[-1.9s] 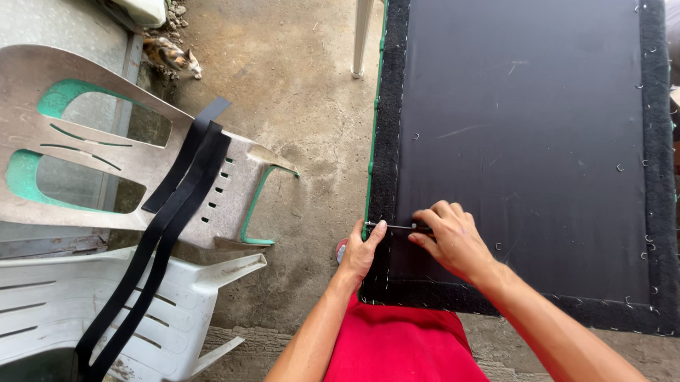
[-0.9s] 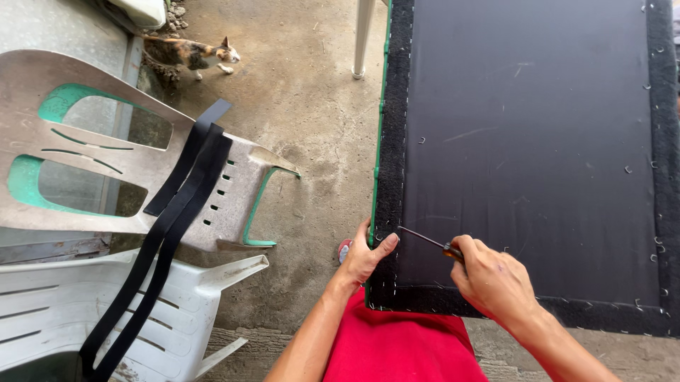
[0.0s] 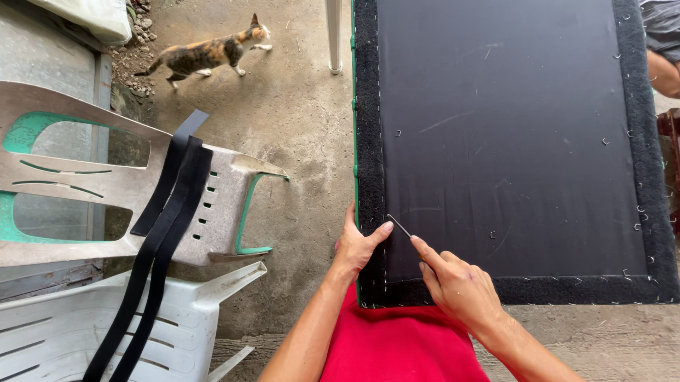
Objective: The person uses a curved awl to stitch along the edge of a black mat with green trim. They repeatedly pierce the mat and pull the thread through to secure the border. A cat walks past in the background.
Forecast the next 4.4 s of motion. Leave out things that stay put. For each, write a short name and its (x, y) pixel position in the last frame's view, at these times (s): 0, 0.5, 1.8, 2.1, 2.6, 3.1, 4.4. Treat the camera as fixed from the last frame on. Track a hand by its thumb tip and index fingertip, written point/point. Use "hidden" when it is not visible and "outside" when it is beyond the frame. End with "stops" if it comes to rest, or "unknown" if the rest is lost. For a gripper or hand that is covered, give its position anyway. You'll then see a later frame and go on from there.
curved awl with black handle: (418, 245) (409, 244) (418, 233) (422, 238) (428, 255) (422, 240) (401, 222)
left hand: (393, 227)/(356, 199) (397, 224)/(364, 196) (344, 206)/(355, 199) (368, 217)/(357, 204) (389, 246)/(360, 201) (378, 242)/(355, 204) (389, 206)/(356, 173)
right hand: (424, 267)/(415, 235) (423, 268)/(409, 236) (418, 233)/(419, 234) (425, 242)/(425, 234) (427, 262)/(431, 253) (430, 235)/(411, 234) (414, 247)/(402, 216)

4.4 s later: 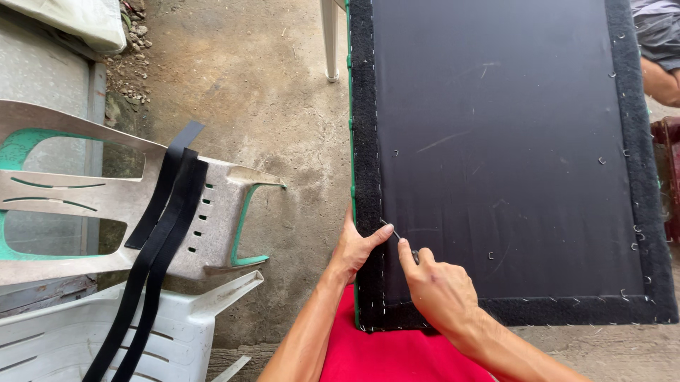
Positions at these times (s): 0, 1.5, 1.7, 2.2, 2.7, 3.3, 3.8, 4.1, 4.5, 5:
curved awl with black handle: (406, 245) (394, 245) (392, 247) (390, 247) (390, 244) (386, 241) (380, 245) (380, 251) (412, 226) (412, 223)
left hand: (394, 229)/(359, 193) (379, 229)/(363, 208) (378, 228)/(363, 207) (376, 227)/(365, 203) (375, 226)/(363, 204) (373, 226)/(362, 202) (333, 224)/(355, 212) (328, 225)/(352, 216) (365, 218)/(349, 197) (383, 209)/(355, 185)
right hand: (418, 271)/(406, 239) (400, 264)/(392, 236) (394, 262)/(387, 233) (396, 265)/(383, 233) (384, 248)/(376, 231) (388, 250)/(379, 226) (384, 247)/(384, 236) (384, 248)/(375, 248) (414, 239)/(412, 217) (419, 237)/(412, 218)

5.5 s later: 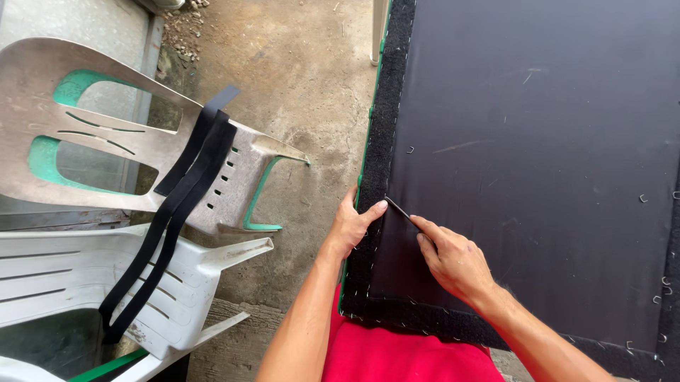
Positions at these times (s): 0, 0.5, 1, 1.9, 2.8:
left hand: (385, 204)/(371, 183) (386, 201)/(371, 179) (382, 210)/(371, 192) (353, 195)/(352, 194) (354, 195)/(357, 191)
right hand: (419, 237)/(414, 216) (416, 234)/(412, 212) (413, 232)/(405, 216) (415, 238)/(423, 206) (430, 235)/(428, 220)

